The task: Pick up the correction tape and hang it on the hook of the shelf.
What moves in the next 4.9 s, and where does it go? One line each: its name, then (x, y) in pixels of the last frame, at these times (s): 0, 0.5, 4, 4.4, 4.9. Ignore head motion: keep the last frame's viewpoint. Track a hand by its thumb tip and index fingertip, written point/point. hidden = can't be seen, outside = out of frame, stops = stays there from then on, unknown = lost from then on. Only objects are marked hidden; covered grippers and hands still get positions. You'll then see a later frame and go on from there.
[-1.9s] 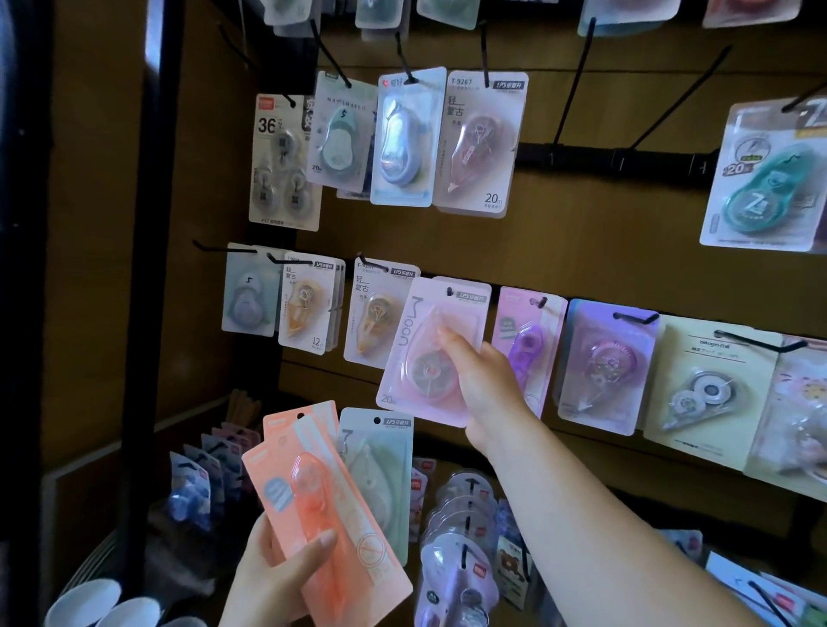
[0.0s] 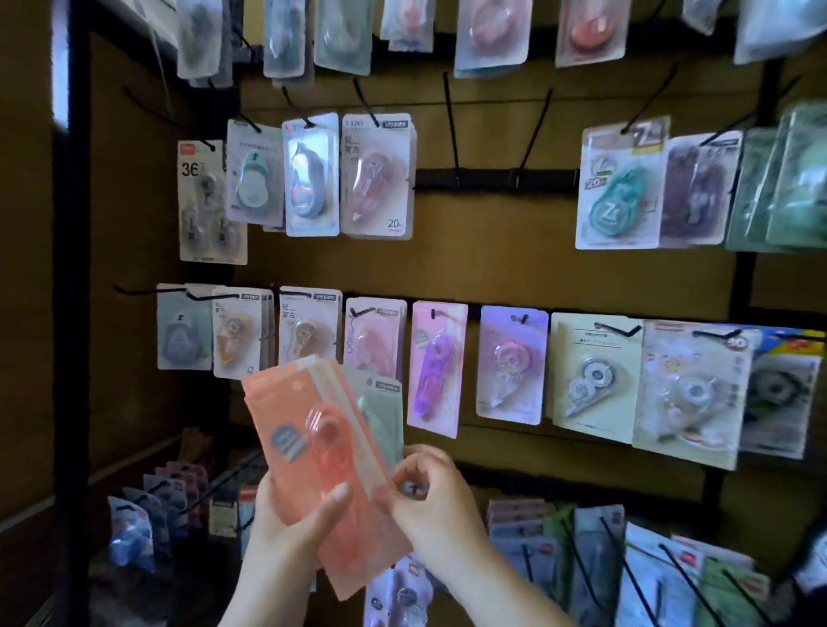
orange correction tape pack: (328, 476) (389, 457) (528, 205) stops
green Moon correction tape pack: hidden (331, 469) hidden (412, 373) (431, 432)
orange correction tape pack: hidden (316, 406) hidden (354, 360) (364, 416)
right hand: (367, 478)/(390, 488) (423, 465)/(440, 478) (551, 226)/(551, 223) (506, 291)/(503, 279) (429, 438)/(442, 411)

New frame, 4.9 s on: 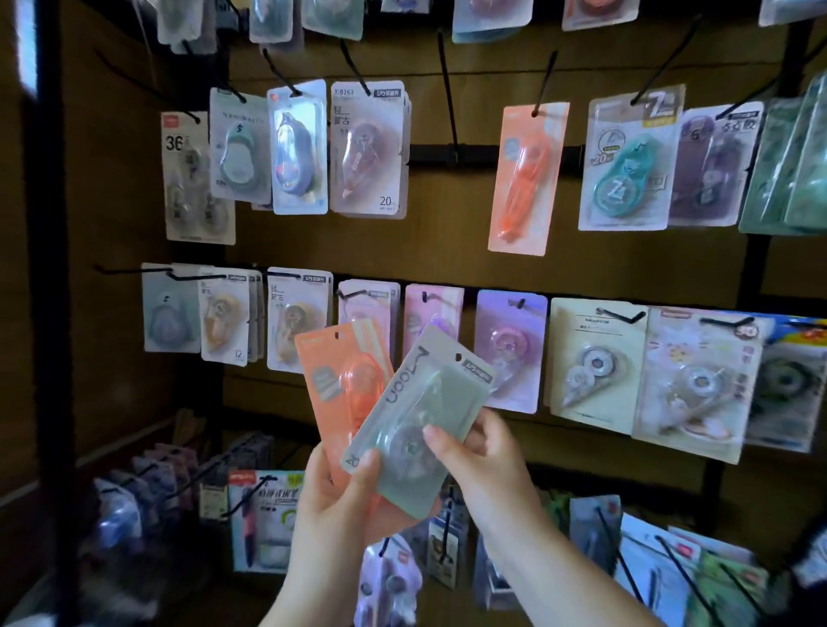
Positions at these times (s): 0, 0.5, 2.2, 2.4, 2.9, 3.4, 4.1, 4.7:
green Moon correction tape pack: (417, 421) (406, 415) (326, 350) (334, 352) (350, 341) (367, 339) (412, 333) (412, 333)
orange correction tape pack: (346, 403) (297, 506) (227, 518) (221, 517) (293, 452) (371, 382) (534, 141) (542, 144)
left hand: (375, 451)/(379, 427) (309, 508)/(305, 489) (228, 527)/(224, 502) (246, 513)/(225, 503) unknown
right hand: (415, 428)/(431, 400) (411, 399)/(424, 386) (339, 332)/(353, 318) (343, 338)/(361, 327) (356, 347)/(375, 334) (354, 347)/(367, 319) (538, 81)/(548, 77) (549, 87)/(549, 90)

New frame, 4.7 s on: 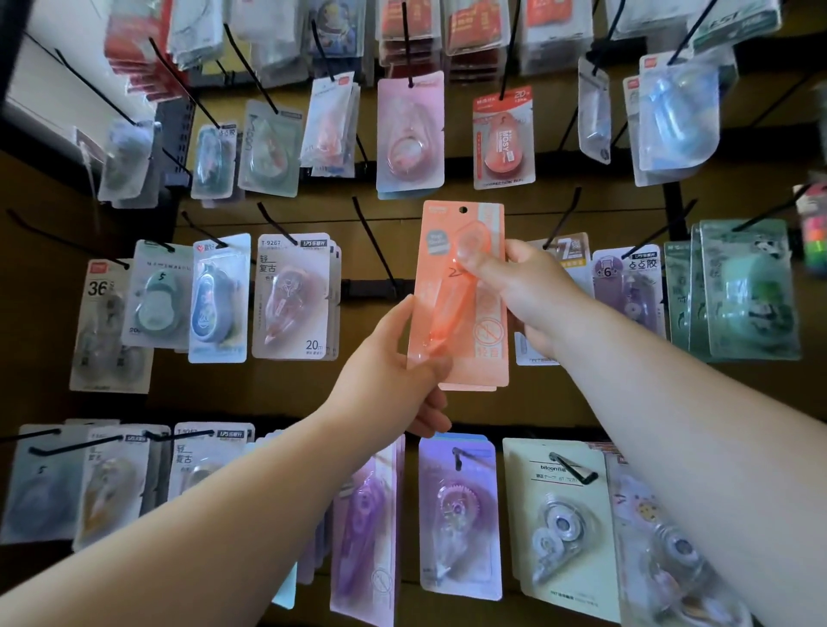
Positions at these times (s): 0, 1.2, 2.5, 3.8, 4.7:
orange correction tape pack: (459, 293) (463, 317) hidden hidden hidden
left hand: (448, 352)/(422, 284) (457, 372)/(446, 345) outside outside outside
right hand: (456, 243)/(461, 242) (458, 289)/(477, 279) outside outside outside

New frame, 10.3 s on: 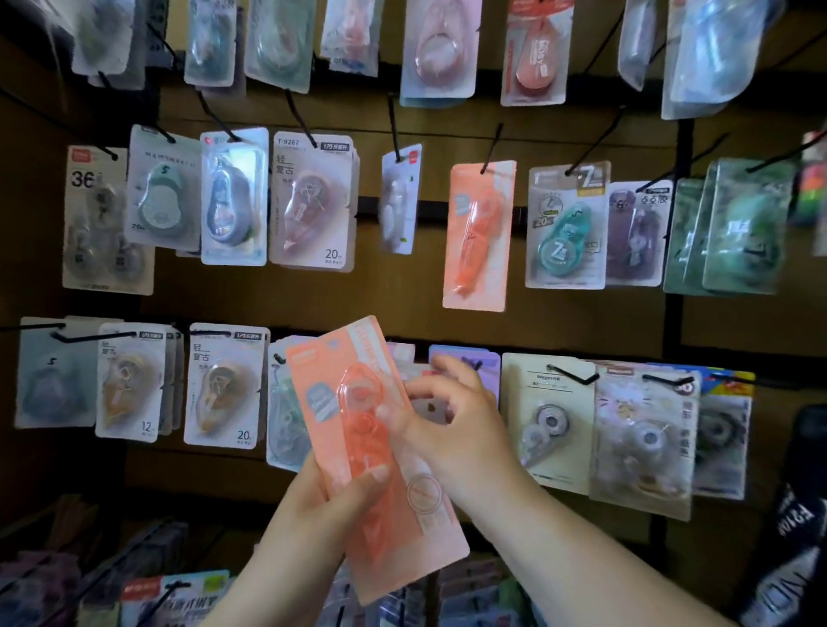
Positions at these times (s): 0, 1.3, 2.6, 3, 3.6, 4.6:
orange correction tape pack: (375, 459) (516, 202) (481, 233) (481, 231) stops
white Deli correction pack: hidden (393, 447) (369, 465) (386, 465) (378, 348) (386, 152)
left hand: (398, 475)/(396, 422) (406, 442)/(397, 419) (361, 460)/(364, 438) (370, 461)/(381, 443) (365, 338)/(373, 319) (365, 167)/(341, 137)
right hand: (362, 402)/(374, 394) (548, 167)/(533, 165) (512, 215)/(508, 215) (510, 216)/(514, 215) (401, 314)/(398, 316) (414, 132)/(406, 123)

